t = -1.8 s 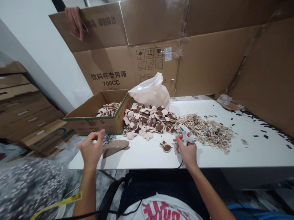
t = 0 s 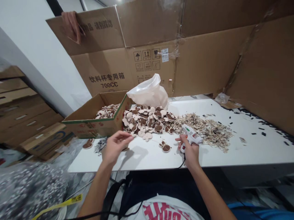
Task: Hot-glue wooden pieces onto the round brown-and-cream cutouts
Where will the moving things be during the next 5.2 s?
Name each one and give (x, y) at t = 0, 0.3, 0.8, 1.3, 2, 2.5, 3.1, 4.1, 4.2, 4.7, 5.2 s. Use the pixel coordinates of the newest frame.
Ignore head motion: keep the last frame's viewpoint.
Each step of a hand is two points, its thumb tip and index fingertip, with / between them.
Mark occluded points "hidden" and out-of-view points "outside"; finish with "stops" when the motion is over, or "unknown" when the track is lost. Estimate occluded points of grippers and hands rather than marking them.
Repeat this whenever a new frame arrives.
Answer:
white hot glue gun: (191, 135) (190, 135) (188, 135) (181, 138) (175, 144) stops
brown-and-cream round cutout: (165, 147) (165, 147) (164, 146) (152, 138) stops
left hand: (132, 137)/(129, 136) (162, 143)/(158, 142) (167, 148)/(164, 144) (155, 140)/(148, 133) (152, 139)/(148, 136) stops
right hand: (182, 134)/(182, 137) (182, 136)/(181, 138) (181, 136)/(179, 138) (174, 141)/(172, 145) (170, 149)/(172, 159) (169, 149)/(172, 160) (168, 149)/(172, 161) (169, 149)/(173, 161) stops

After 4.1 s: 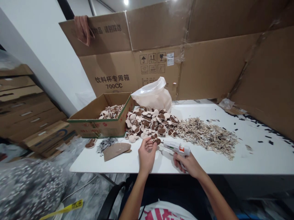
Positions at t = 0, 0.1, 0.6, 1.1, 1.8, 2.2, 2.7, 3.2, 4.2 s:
white hot glue gun: (179, 148) (179, 148) (178, 148) (179, 148) (179, 148) (180, 148) (186, 146) (191, 142) (190, 143)
brown-and-cream round cutout: (156, 141) (156, 141) (155, 140) (155, 140) (155, 140) (156, 140) (158, 140) (170, 145) (171, 146)
left hand: (156, 143)/(152, 139) (156, 143)/(152, 139) (156, 142)/(152, 139) (156, 142)/(151, 139) (156, 142)/(151, 139) (156, 142)/(152, 138) (158, 142)/(153, 138) (170, 147)/(166, 142) (170, 147)/(166, 142)
right hand: (173, 153)/(177, 165) (173, 153)/(177, 165) (173, 154)/(177, 165) (174, 155)/(177, 165) (175, 156)/(174, 160) (176, 158)/(173, 157) (178, 153)/(174, 154) (180, 146)/(177, 147) (178, 148)/(178, 150)

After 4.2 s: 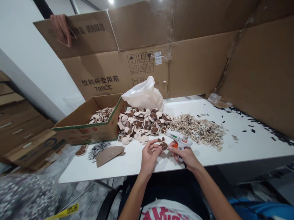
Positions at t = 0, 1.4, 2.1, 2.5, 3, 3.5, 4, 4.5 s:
white hot glue gun: (181, 140) (189, 136) (188, 136) (185, 137) (183, 137) stops
brown-and-cream round cutout: (163, 145) (173, 143) (172, 143) (170, 145) (168, 146) stops
left hand: (162, 146)/(158, 142) (168, 155)/(169, 150) (166, 168)/(166, 170) (164, 148)/(164, 148) (166, 151)/(165, 150) (165, 151)/(167, 148) (167, 152)/(166, 151) (167, 152)/(166, 151)
right hand: (169, 147)/(171, 148) (177, 138)/(178, 139) (176, 138)/(177, 140) (174, 139)/(175, 141) (171, 140)/(174, 142) stops

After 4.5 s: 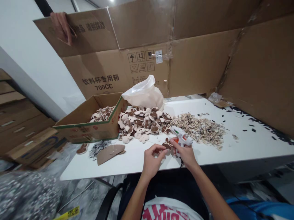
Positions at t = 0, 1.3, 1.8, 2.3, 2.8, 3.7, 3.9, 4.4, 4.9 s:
left hand: (167, 151)/(166, 150) (166, 150)/(162, 147) (168, 151)/(168, 150) (167, 150)/(167, 153) (167, 150)/(166, 154) (167, 151)/(166, 155) (167, 151)/(166, 156) (167, 151)/(166, 157) (166, 148)/(165, 155)

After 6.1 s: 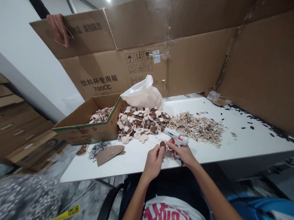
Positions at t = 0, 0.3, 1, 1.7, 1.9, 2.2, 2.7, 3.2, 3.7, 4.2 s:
small pale wooden piece: hidden hidden hidden hidden hidden (163, 148) (163, 147) (163, 146) (164, 145) (166, 142)
left hand: (164, 148)/(164, 156) (164, 148)/(163, 156) (162, 147)/(160, 156) (162, 147)/(161, 156) (163, 147)/(161, 156) (161, 147)/(162, 157) (155, 144)/(157, 153) (157, 144)/(159, 148) (155, 143)/(157, 153) (157, 144)/(158, 147)
right hand: (167, 142)/(169, 144) (167, 143)/(169, 144) (167, 143)/(169, 146) (167, 142)/(168, 144) (167, 143)/(168, 146) (167, 142)/(168, 145) (168, 141)/(169, 144) (169, 141)/(170, 143) (169, 140)/(171, 142) (172, 138)/(173, 141)

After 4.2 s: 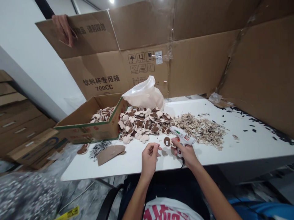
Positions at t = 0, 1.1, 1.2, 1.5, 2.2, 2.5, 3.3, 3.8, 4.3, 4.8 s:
white hot glue gun: (183, 137) (179, 139) (178, 140) (178, 140) (178, 139) (183, 137) (182, 136) (186, 136) (187, 136) (189, 135)
brown-and-cream round cutout: (168, 142) (164, 147) (164, 148) (163, 148) (166, 148) (160, 144) (85, 108) hidden hidden hidden
small pale wooden piece: (167, 143) (163, 149) hidden hidden hidden hidden hidden hidden hidden hidden
left hand: (158, 144)/(159, 147) (163, 147)/(164, 152) (164, 148)/(164, 155) (164, 148)/(164, 154) (164, 149)/(164, 148) (159, 146)/(156, 145) (90, 118)/(85, 120) (149, 131)/(149, 135) (161, 130)/(162, 127) (168, 137)/(166, 134)
right hand: (173, 139)/(174, 142) (169, 143)/(170, 145) (168, 144)/(170, 147) (168, 144)/(170, 147) (169, 143)/(169, 145) (176, 136)/(173, 141) (175, 136)/(172, 141) (179, 135)/(176, 139) stops

